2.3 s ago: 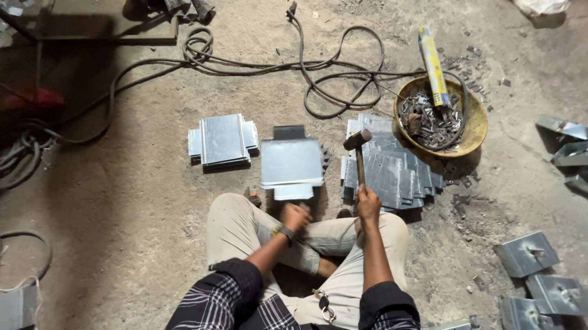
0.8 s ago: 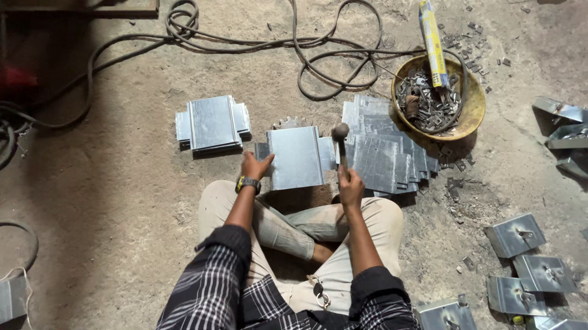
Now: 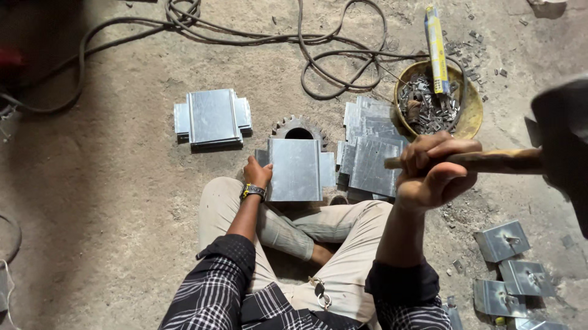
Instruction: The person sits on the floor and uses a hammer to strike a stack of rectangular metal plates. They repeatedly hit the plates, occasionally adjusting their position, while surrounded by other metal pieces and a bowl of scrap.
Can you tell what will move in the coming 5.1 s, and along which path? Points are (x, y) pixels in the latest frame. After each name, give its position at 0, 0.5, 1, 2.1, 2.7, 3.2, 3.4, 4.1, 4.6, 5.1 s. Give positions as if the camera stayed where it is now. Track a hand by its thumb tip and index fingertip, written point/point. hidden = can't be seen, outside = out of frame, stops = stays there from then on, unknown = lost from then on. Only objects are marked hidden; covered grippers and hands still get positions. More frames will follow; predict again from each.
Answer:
hammer with wooden handle: (519, 161) (340, 140) (401, 133) (359, 129) (327, 150) (490, 168) (327, 153) (325, 148) (449, 144) (495, 104)
metal plate with side tabs: (295, 170) (295, 169) (295, 170) (294, 166) (294, 163) (296, 162) (296, 161) (294, 155) (295, 150) (295, 147)
left hand: (271, 165)/(254, 161) (270, 164)/(254, 163) (271, 166)/(255, 163) (269, 160)/(254, 159) (269, 157)/(254, 155) (271, 157)/(256, 155) (271, 157)/(256, 155) (268, 151)/(255, 148) (270, 145)/(257, 143) (271, 144)/(258, 142)
right hand: (452, 177)/(432, 155) (340, 165)/(338, 170) (371, 153)/(363, 145) (354, 152)/(345, 163) (332, 156)/(330, 165) (401, 159)/(389, 147) (330, 162)/(329, 175) (325, 158)/(325, 178) (394, 151)/(386, 141) (434, 137)/(421, 135)

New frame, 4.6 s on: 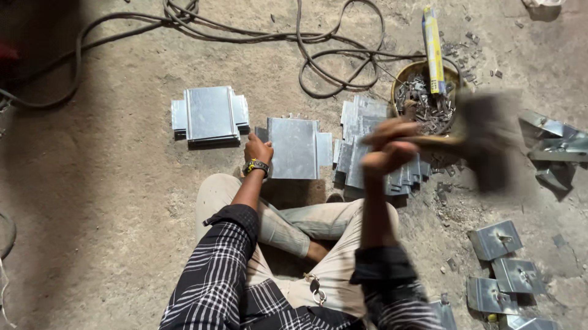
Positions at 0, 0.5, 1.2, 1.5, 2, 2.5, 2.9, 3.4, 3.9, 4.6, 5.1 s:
hammer with wooden handle: (446, 143) (491, 104) (471, 108) (351, 135) (481, 127) (390, 118) (334, 140) (503, 152) (414, 115) (409, 112) (334, 142)
metal plate with side tabs: (293, 148) (293, 146) (292, 142) (293, 143) (292, 142) (292, 142) (293, 139) (292, 139) (291, 135) (293, 134) (290, 130)
left hand: (269, 144)/(255, 142) (270, 143)/(256, 141) (268, 138)/(255, 137) (268, 139)/(254, 138) (268, 138)/(253, 136) (268, 136)/(255, 133) (268, 134)/(255, 132) (268, 133)/(253, 131) (267, 130)/(252, 128) (269, 128)/(254, 124) (268, 124)/(252, 120)
right hand: (392, 150)/(384, 140) (431, 136)/(418, 134) (423, 140)/(409, 139) (335, 152)/(334, 153) (419, 140)/(406, 135) (366, 148)/(362, 155) (329, 154)/(334, 153) (406, 146)/(390, 147) (382, 146)/(379, 155) (387, 142)/(379, 152) (336, 163)/(333, 171)

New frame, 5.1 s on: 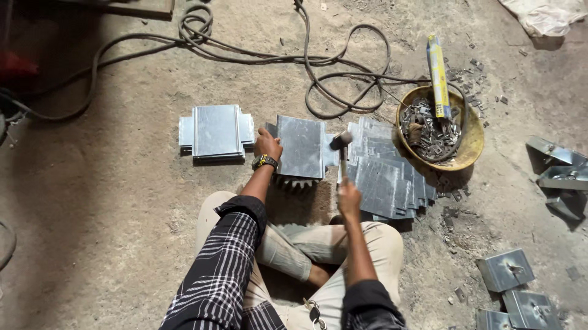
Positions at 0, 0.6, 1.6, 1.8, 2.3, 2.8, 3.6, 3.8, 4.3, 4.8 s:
hammer with wooden handle: (344, 160) (337, 176) (414, 147) (487, 198) (382, 154) (349, 166) (366, 173) (338, 180) (343, 176) (340, 173)
right hand: (345, 182)/(341, 189) (343, 188)/(341, 183) (386, 177)/(384, 184) (402, 180)/(402, 181) (372, 179)/(361, 189) (345, 188)/(345, 195) (355, 195)/(351, 202) (341, 195)/(340, 199) stops

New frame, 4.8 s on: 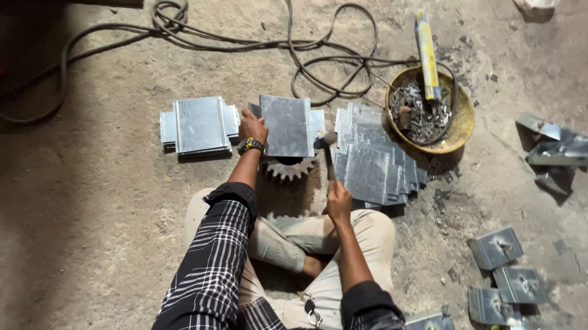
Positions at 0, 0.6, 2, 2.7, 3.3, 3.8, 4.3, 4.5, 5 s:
hammer with wooden handle: (328, 159) (340, 152) (337, 161) (333, 152) (335, 154) (344, 151) (325, 157) stops
metal plate with side tabs: (287, 126) (286, 128) (289, 131) (287, 130) (288, 133) (287, 136) stops
left hand: (263, 119)/(248, 116) (262, 121)/(246, 118) (264, 124)/(248, 119) (264, 124)/(248, 120) (264, 126)/(248, 121) (263, 128)/(248, 123) stops

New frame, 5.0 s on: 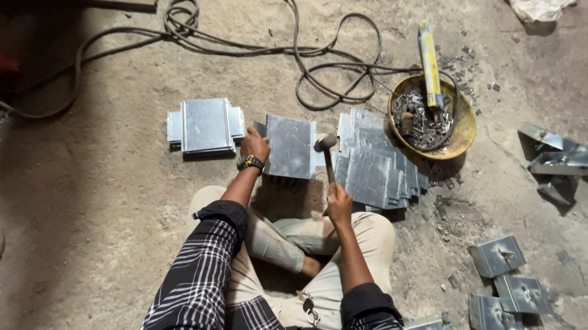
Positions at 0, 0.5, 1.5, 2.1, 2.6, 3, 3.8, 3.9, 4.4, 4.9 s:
hammer with wooden handle: (328, 161) (331, 160) (333, 153) (345, 153) (330, 152) (327, 155) (326, 157) (332, 153) (331, 155) (325, 168)
metal plate with side tabs: (290, 147) (291, 146) (292, 166) (277, 157) (278, 159) (277, 158) (278, 150) (276, 148) stops
left hand: (267, 138)/(252, 133) (268, 138)/(253, 134) (265, 159)/(251, 151) (253, 149)/(243, 143) (252, 151)/(239, 145) (252, 149)/(239, 143) (252, 142)/(240, 138) (251, 138)/(240, 135) (254, 133)/(242, 129) (251, 134)/(239, 130)

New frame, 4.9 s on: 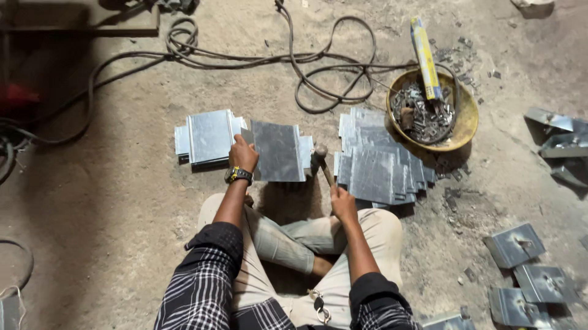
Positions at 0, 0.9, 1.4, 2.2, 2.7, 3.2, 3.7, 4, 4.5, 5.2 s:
hammer with wooden handle: (326, 171) (314, 168) (373, 155) (351, 166) (330, 167) (319, 168) (328, 144) (376, 138) (324, 144) (327, 149)
metal plate with side tabs: (277, 151) (268, 160) (296, 118) (295, 161) (285, 166) (285, 164) (290, 170) (291, 166) (288, 165) (289, 158)
left hand: (252, 144)/(240, 141) (244, 157)/(241, 165) (264, 154)/(268, 138) (269, 158)/(256, 164) (267, 165)/(255, 163) (273, 166)/(248, 148) (294, 185)/(294, 148) (296, 182)/(292, 146) stops
right hand: (333, 183)/(334, 190) (322, 183)/(323, 193) (370, 170)/(361, 184) (347, 181)/(350, 191) (330, 186)/(334, 184) (324, 189)/(329, 175) (329, 172)/(334, 154) (355, 173)/(377, 154) (326, 173)/(329, 155) (328, 170)/(330, 153)

